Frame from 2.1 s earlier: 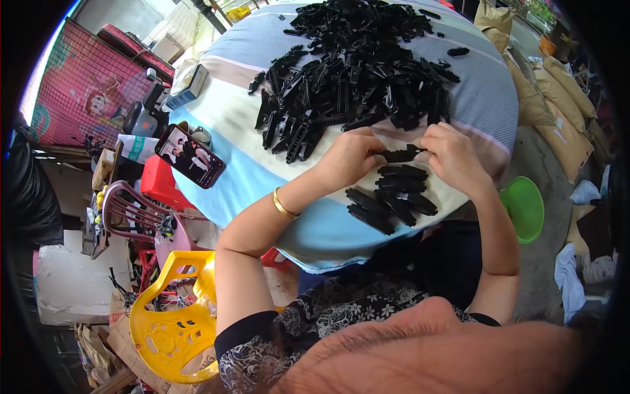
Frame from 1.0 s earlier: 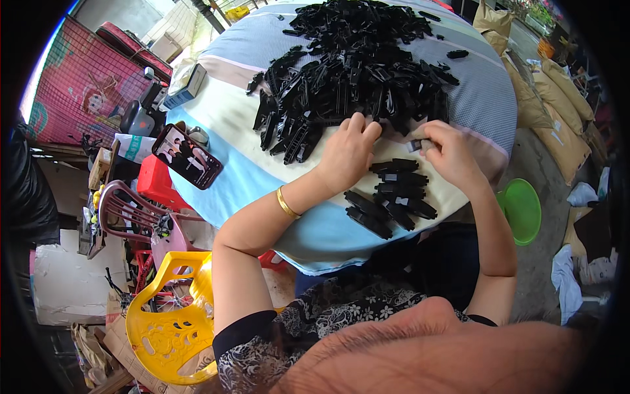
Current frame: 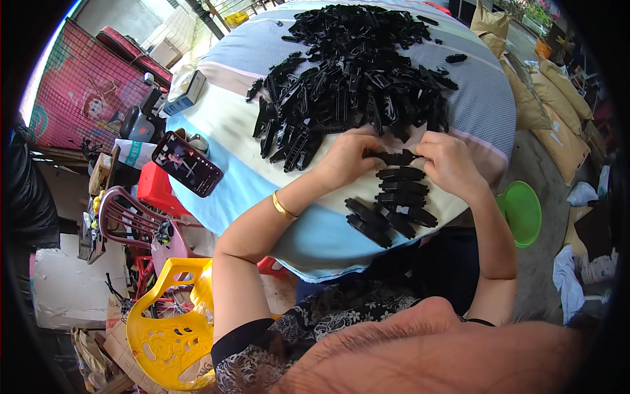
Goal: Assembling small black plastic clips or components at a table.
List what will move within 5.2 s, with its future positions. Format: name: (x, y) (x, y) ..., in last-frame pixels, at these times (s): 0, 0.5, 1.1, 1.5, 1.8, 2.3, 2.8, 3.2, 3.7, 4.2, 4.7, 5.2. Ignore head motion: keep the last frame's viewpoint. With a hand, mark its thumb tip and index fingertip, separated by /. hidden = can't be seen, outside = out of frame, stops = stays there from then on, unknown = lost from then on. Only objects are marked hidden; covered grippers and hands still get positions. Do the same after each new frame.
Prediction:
black plastic clip: (392, 158) (397, 175) (397, 175) (397, 175) (397, 175) (397, 175) (397, 175) (397, 175) (397, 175) (397, 175) hidden hidden
black plastic clip: hidden hidden (382, 161) (391, 160) (399, 158) (397, 155) (397, 169) (397, 169) (397, 169) (397, 169) hidden hidden
black plastic clip: hidden hidden hidden hidden hidden (383, 140) (385, 143) (378, 146) (358, 141) (360, 150) (393, 165) (387, 169)
left hand: (379, 164)/(378, 151) (385, 142)/(375, 131) (378, 155)/(380, 125) (379, 158)/(391, 147) (383, 158)/(381, 142) (376, 163)/(377, 151) (383, 163)/(382, 147) (379, 157)/(377, 142) (363, 154)/(358, 133) (343, 144)/(365, 136) (383, 176)/(384, 164) (381, 174)/(382, 165)
right hand: (426, 159)/(415, 151) (407, 140)/(402, 123) (419, 151)/(419, 144) (435, 157)/(429, 147) (426, 156)/(416, 147) (430, 152)/(424, 148) (422, 149)/(413, 141) (414, 129)/(407, 110) (431, 154)/(427, 143) (406, 153)/(402, 144) (419, 164)/(413, 158) (416, 170)/(408, 167)

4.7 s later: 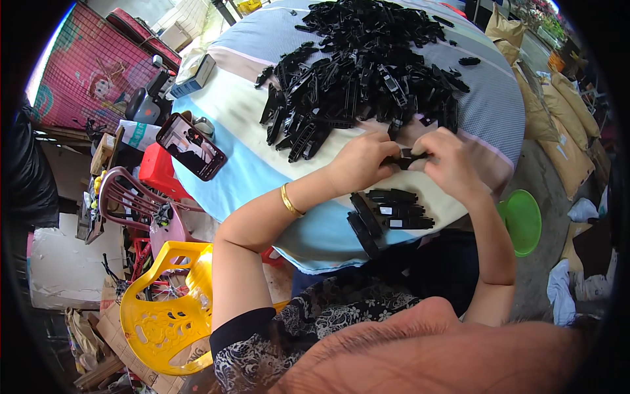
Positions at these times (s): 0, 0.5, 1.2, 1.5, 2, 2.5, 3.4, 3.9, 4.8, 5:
black plastic clip: (399, 161) (393, 164) (410, 188) stops
black plastic clip: hidden hidden hidden (387, 150) (394, 158) (398, 160) (399, 177) stops
black plastic clip: hidden hidden hidden hidden hidden hidden hidden (397, 151) (367, 128) (375, 135)
left hand: (387, 171)/(389, 159) (386, 169)/(388, 160) (398, 137)/(396, 125) (383, 159)/(383, 147) (391, 165)/(395, 151) (386, 163)/(383, 151) (397, 159)/(396, 147) (385, 156)/(391, 144) (367, 156)/(370, 139) (380, 156)/(388, 141)
right hand: (425, 162)/(419, 155) (421, 168)/(414, 164) (443, 146)/(440, 127) (433, 156)/(425, 141) (420, 156)/(415, 133) (426, 163)/(424, 151) (479, 129)/(482, 130) (450, 118)/(446, 103) (452, 130)/(447, 121) (433, 129)/(430, 129)

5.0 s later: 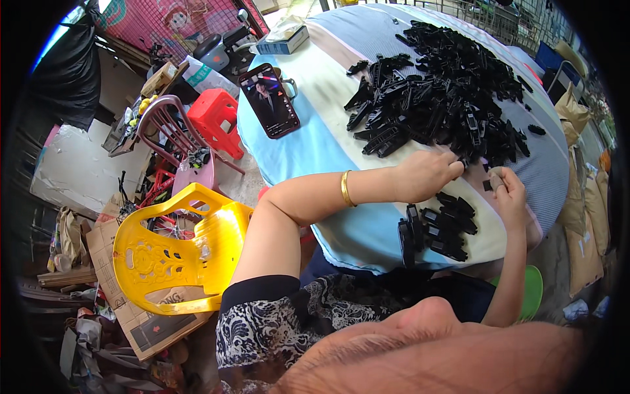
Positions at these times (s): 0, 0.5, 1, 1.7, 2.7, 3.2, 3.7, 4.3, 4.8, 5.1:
black plastic clip: (447, 162) (455, 184) (466, 184) (463, 200) stops
black plastic clip: hidden hidden hidden hidden (458, 174) (460, 179) (458, 180) (460, 195) stops
left hand: (442, 183)/(453, 171) (443, 190)/(445, 177) (442, 187)/(445, 178) (441, 141)/(438, 109) (445, 164)/(449, 165) (441, 180)/(445, 171) (441, 179)/(446, 170) (446, 177)/(450, 166) (445, 186)/(452, 175) (446, 184)/(448, 175)
right hand: (492, 177)/(489, 176) (476, 194)/(481, 187) (482, 199)/(480, 190) (474, 177)/(464, 163) (491, 193)/(486, 179) (483, 189)/(477, 179) (472, 188)/(468, 181) (499, 177)/(495, 157) (497, 172)/(498, 162) (469, 192)/(470, 182)

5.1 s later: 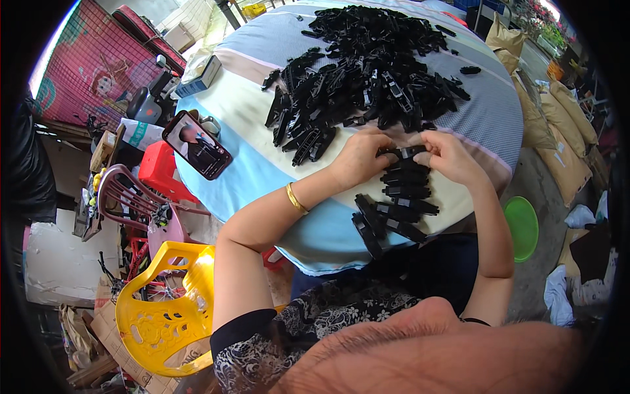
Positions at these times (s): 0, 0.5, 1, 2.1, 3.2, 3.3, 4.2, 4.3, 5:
black plastic clip: (404, 153) (407, 154) (401, 155) (432, 177) hidden hidden hidden hidden hidden
black plastic clip: hidden hidden hidden (391, 134) (396, 164) (387, 166) (390, 183) stops
black plastic clip: hidden hidden hidden hidden hidden hidden (396, 137) (395, 148) (380, 156)
left hand: (389, 160)/(389, 150) (390, 159)/(390, 151) (332, 156)/(317, 128) (380, 161)/(373, 130) (381, 166)/(382, 152) (384, 166)/(386, 153) (380, 151)/(382, 137) (378, 156)/(383, 143) (373, 154)/(381, 142)
right hand: (416, 158)/(413, 148) (435, 153)/(426, 147) (407, 172)/(409, 144) (438, 135)/(433, 125) (432, 153)/(425, 147) (436, 152)/(428, 145) (431, 123)/(426, 102) (436, 122)/(429, 104) (437, 120)/(431, 108)

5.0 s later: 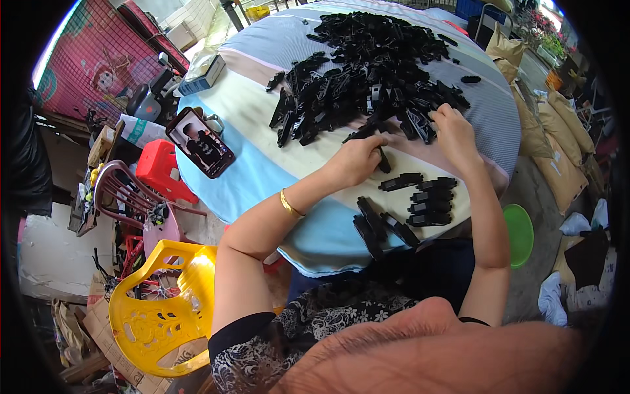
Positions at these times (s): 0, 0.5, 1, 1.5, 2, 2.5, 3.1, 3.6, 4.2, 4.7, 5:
black plastic clip: (382, 161) (396, 166) (398, 166) (395, 162) (398, 164) (400, 182) stops
black plastic clip: hidden hidden hidden hidden hidden hidden (374, 150) (395, 155) stops
left hand: (376, 158)/(383, 147) (383, 172)/(389, 159) (385, 170)/(389, 157) (384, 171)/(384, 160) (388, 172)/(387, 163) (367, 148)/(362, 139) (368, 149)/(378, 136) (386, 163)/(390, 149) (385, 163)/(388, 150) (380, 164)/(380, 152) (383, 165)/(382, 157)
right hand: (438, 127)/(433, 115) (455, 144)/(449, 122) (452, 139)/(445, 127) (424, 163)/(418, 156) (415, 165)/(410, 159) (386, 127)/(378, 122) (426, 151)/(409, 130) (412, 156)/(419, 156) (410, 162)/(402, 150) (421, 159)/(411, 150) (414, 160)/(403, 152)

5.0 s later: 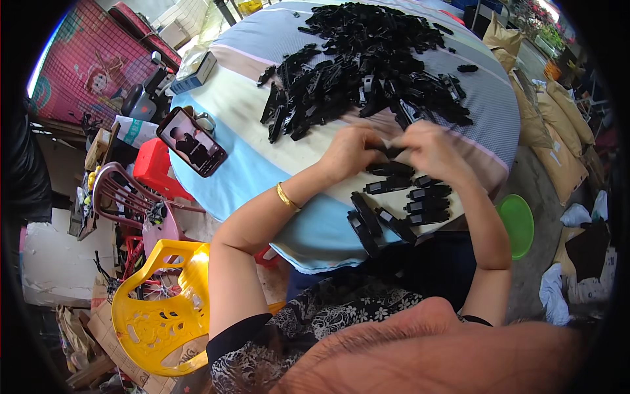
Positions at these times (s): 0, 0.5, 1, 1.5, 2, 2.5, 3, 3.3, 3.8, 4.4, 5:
black plastic clip: (388, 150) (413, 171) stops
black plastic clip: hidden hidden hidden hidden (412, 147) (415, 162) stops
black plastic clip: hidden hidden hidden hidden hidden hidden (429, 132) (411, 143) stops
left hand: (377, 158)/(375, 150) (388, 147)/(396, 137) (389, 127)/(400, 117) (401, 130)/(406, 124) (390, 152)/(387, 139) (401, 158)/(399, 148) (411, 135)/(420, 125) (399, 154)/(401, 137) stops
right hand: (409, 152)/(396, 144) (432, 111)/(420, 102) (446, 124)/(446, 121) (453, 149)/(444, 139) (436, 149)/(428, 142) (432, 128)/(431, 123) (447, 109)/(446, 102) (448, 136)/(437, 122) (450, 127)/(445, 116) (428, 140)/(427, 132) (430, 149)/(429, 142)

